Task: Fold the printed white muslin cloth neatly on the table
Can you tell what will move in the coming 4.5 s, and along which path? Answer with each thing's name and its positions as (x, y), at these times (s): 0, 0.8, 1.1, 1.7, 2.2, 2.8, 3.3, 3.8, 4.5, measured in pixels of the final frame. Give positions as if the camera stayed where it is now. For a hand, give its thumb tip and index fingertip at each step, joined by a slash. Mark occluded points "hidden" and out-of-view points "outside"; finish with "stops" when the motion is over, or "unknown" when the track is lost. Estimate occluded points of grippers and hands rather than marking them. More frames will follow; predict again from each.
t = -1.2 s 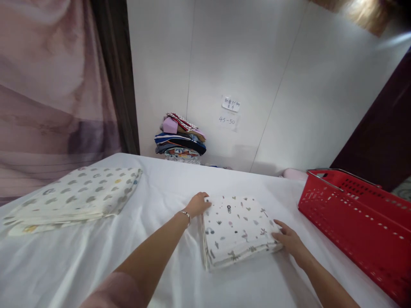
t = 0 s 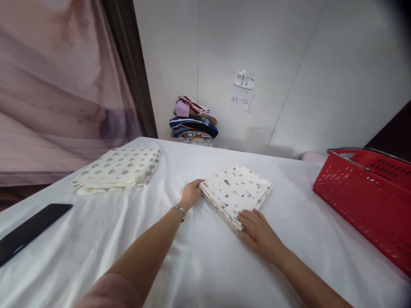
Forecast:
left hand: (200, 189)/(205, 182) (221, 207)/(218, 212) (231, 212)/(227, 218) (233, 215)/(232, 219) (230, 216)/(229, 221) (232, 219)/(230, 225) (234, 224)/(233, 228) (236, 223)/(235, 224) (236, 222)/(236, 225)
right hand: (244, 233)/(236, 219) (237, 219)/(237, 227) (237, 222)/(236, 225) (238, 219)/(236, 225) (237, 223)/(235, 225) (241, 218)/(238, 222) (240, 227)/(235, 221) (247, 218)/(241, 220) (243, 225)/(236, 221)

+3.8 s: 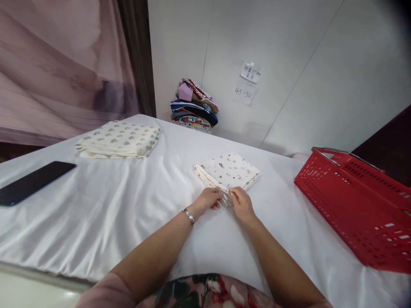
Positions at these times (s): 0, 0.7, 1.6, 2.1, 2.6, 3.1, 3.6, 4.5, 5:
white muslin cloth with small prints: (227, 174) (226, 173) (227, 175) (227, 175) (225, 175) (223, 177) (224, 178) (226, 182) (225, 182)
left hand: (224, 196)/(223, 198) (224, 196)/(223, 198) (217, 187)/(217, 188) (212, 177)/(211, 178) (208, 176)/(206, 178) (203, 177)/(201, 177) (201, 174)/(202, 174) (199, 175)/(200, 179) (198, 176)/(197, 181)
right hand: (234, 193)/(228, 195) (229, 199)/(224, 195) (229, 196)/(226, 194) (221, 182)/(219, 179) (214, 181)/(213, 177) (208, 173)/(205, 171) (215, 159)/(214, 156) (226, 153)/(228, 152) (226, 152)/(228, 154)

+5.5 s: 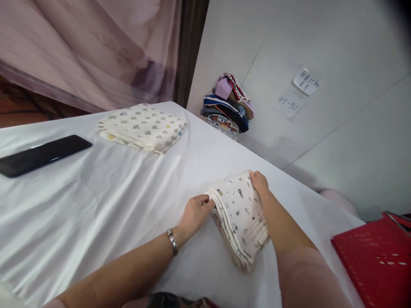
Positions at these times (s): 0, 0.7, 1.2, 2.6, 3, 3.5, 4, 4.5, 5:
white muslin cloth with small prints: (244, 216) (243, 209) (242, 206) (247, 213) stops
left hand: (212, 203)/(205, 211) (215, 195)/(214, 198) (233, 225)/(233, 223) (200, 196)/(203, 193) (201, 196)/(205, 194) (207, 197)/(208, 196) (203, 196)/(204, 196) (208, 196)/(209, 193) (208, 197)/(210, 197)
right hand: (251, 171)/(252, 177) (259, 182)/(262, 187) (268, 193)/(270, 200) (222, 218)/(221, 201) (227, 214)/(219, 195) (228, 212)/(220, 194) (228, 200)/(226, 188) (227, 201)/(224, 191) (226, 202)/(223, 191)

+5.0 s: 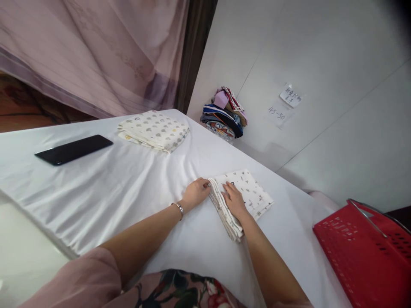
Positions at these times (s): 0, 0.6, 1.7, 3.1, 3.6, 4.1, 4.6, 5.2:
left hand: (209, 187)/(210, 188) (207, 185)/(208, 187) (204, 186)/(209, 181) (204, 186)/(208, 184) (204, 186)/(206, 185) (203, 187)/(207, 183) (204, 186)/(206, 184) (205, 182)/(204, 181)
right hand: (224, 193)/(221, 185) (224, 192)/(221, 185) (215, 185)/(213, 177) (215, 188)/(210, 188) (213, 187)/(211, 188) (214, 187)/(210, 189) (214, 199)/(213, 197) (230, 231)/(225, 226)

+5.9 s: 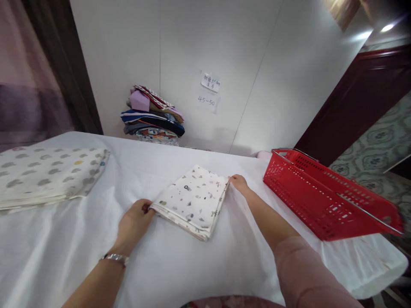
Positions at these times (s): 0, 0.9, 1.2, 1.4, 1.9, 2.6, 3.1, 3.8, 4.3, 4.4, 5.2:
left hand: (154, 208)/(153, 207) (155, 207)/(153, 206) (155, 206)/(152, 206) (154, 207)/(152, 206) (154, 207)/(153, 204) (212, 219)/(208, 219) (209, 216)/(209, 220) (214, 235)/(215, 230) (170, 216)/(178, 210) (154, 210)/(162, 203) (152, 207)/(156, 209)
right hand: (229, 177)/(230, 181) (227, 180)/(228, 180) (227, 181)/(226, 181) (227, 182)/(225, 179) (232, 182)/(227, 181) (224, 188)/(222, 190) (227, 187)/(224, 187) (208, 201)/(203, 193) (200, 216)/(194, 205) (193, 228)/(186, 215) (191, 241)/(181, 223)

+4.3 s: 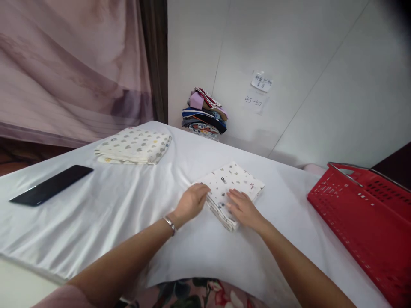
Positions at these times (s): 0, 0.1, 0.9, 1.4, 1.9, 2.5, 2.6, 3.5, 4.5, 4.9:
white muslin cloth with small prints: (229, 192) (230, 191) (228, 188) (229, 187) (229, 187) (229, 192) (228, 193) (214, 187) (217, 184) (218, 186)
left hand: (206, 194)/(212, 192) (195, 186)/(201, 182) (193, 184)/(196, 187) (197, 180)/(201, 180) (210, 188)/(211, 180) stops
right hand: (229, 204)/(226, 194) (222, 212)/(217, 199) (218, 222)/(213, 205) (218, 223)/(214, 207) (218, 212)/(216, 194) (227, 180)/(227, 175) (233, 177)/(232, 174) (245, 196)/(249, 187) (230, 201)/(227, 193) (228, 206)/(225, 197)

